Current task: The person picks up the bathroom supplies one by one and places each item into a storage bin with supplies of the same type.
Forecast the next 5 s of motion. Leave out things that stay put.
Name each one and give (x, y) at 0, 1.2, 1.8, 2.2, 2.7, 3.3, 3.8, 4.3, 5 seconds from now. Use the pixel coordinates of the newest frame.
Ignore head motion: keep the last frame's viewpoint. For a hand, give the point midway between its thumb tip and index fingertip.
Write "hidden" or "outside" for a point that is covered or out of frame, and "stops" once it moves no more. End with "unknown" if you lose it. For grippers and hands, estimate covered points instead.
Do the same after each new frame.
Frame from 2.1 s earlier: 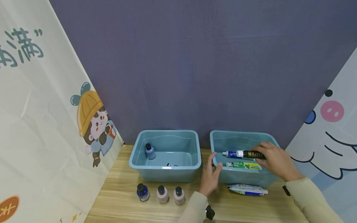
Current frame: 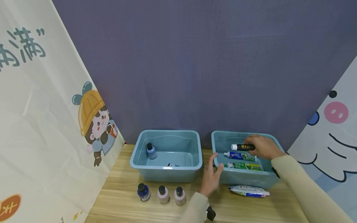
black toothpaste tube with white cap: (246, 147) (244, 147) (243, 147) (242, 148) (241, 149) (243, 149) (241, 154) stops
right hand: (249, 150) (247, 150) (246, 151) (246, 152) (247, 154) (246, 148) (245, 144) (246, 145) (250, 150)

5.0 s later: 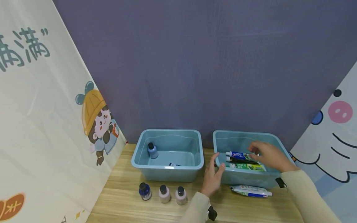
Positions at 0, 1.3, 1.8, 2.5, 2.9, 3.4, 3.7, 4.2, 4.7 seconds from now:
right hand: (252, 156) (267, 182) (260, 191) (255, 195) (254, 195) (253, 196) stops

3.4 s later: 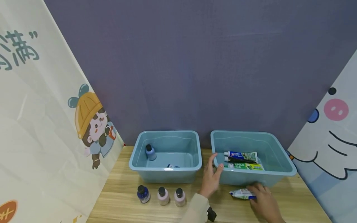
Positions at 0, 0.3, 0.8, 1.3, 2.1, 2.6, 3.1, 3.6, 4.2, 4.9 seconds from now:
white and blue toothpaste tube: (248, 194) (248, 195) (248, 196) (248, 196) (248, 196) (248, 196) (249, 195) (249, 195) (251, 192) (253, 188)

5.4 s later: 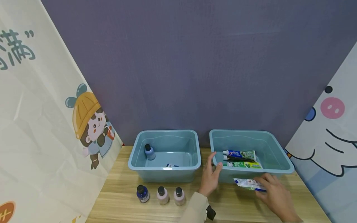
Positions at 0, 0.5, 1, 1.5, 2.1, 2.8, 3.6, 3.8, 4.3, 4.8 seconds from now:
white and blue toothpaste tube: (253, 185) (253, 183) (254, 181) (256, 178) (259, 173) (259, 167) (258, 160) (258, 158) (257, 155) (255, 153)
right hand: (257, 189) (258, 188) (259, 185) (257, 181) (264, 176) (264, 171) (264, 163) (263, 162) (258, 159) (260, 156)

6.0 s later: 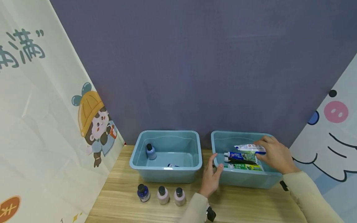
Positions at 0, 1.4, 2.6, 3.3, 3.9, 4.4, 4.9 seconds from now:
white and blue toothpaste tube: (253, 149) (247, 147) (245, 146) (243, 147) (242, 153) stops
right hand: (258, 152) (251, 149) (249, 148) (247, 148) (247, 146) (245, 144) (245, 144)

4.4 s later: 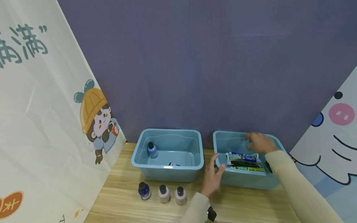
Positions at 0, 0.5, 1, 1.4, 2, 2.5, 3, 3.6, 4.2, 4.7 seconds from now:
left hand: (223, 160) (224, 156) (223, 157) (221, 159) (220, 188) (202, 193) (167, 186) (143, 185) stops
right hand: (248, 145) (247, 144) (247, 149) (242, 155) (223, 160) (204, 164) (201, 157) stops

